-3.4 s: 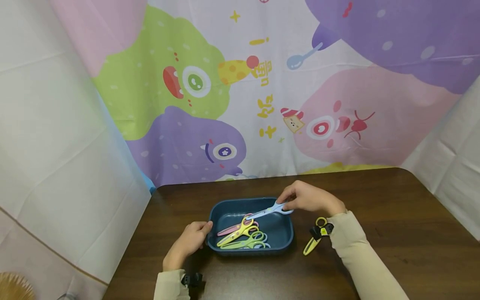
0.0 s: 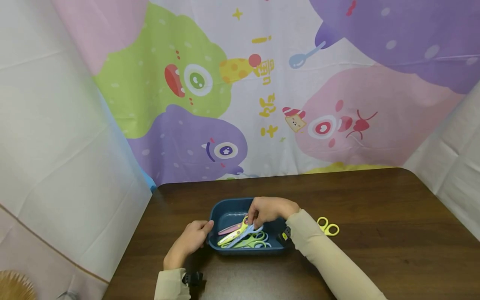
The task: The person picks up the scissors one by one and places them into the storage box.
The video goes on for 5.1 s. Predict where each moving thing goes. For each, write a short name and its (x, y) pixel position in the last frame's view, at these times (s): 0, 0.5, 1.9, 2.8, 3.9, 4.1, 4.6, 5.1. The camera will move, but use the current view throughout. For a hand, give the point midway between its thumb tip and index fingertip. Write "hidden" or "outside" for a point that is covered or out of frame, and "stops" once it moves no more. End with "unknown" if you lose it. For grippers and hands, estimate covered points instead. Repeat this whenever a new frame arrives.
right hand: (249, 223) (249, 223) (254, 210) (271, 209) (297, 209) (304, 209) (314, 216) (316, 220)

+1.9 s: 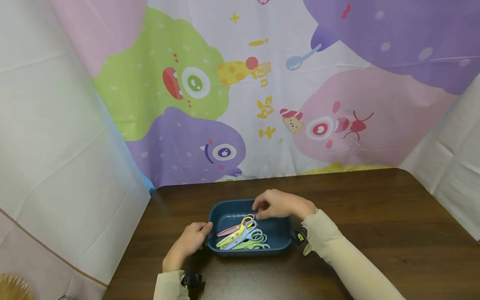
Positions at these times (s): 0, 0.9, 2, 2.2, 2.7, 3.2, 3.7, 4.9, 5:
yellow scissors: (308, 248) (308, 248) (308, 248) (308, 248) (308, 248) (308, 248) (321, 234) stops
right hand: (252, 211) (269, 209) (295, 209) (302, 210) (312, 216) (314, 220) (315, 224) (316, 228) (317, 228)

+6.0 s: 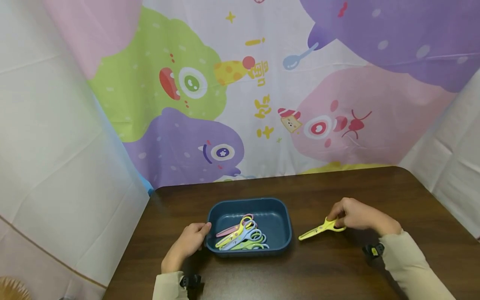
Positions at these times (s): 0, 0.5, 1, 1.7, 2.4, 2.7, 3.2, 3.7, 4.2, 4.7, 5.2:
yellow scissors: (323, 227) (322, 220) (317, 214) (301, 208) (288, 204) (284, 201) (275, 199) (266, 203) (257, 206) (246, 207) (240, 210)
right hand: (324, 221) (323, 213) (319, 207) (305, 202) (293, 199) (288, 196) (279, 193) (271, 196) (262, 198) (252, 199) (246, 203)

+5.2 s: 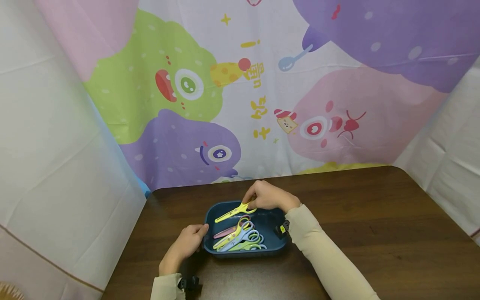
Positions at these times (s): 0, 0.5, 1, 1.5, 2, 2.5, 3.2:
yellow scissors: (237, 211) (233, 216) (232, 219) (231, 221) stops
right hand: (243, 203) (239, 208) (238, 212) (237, 213) (237, 214) (234, 209) (238, 202)

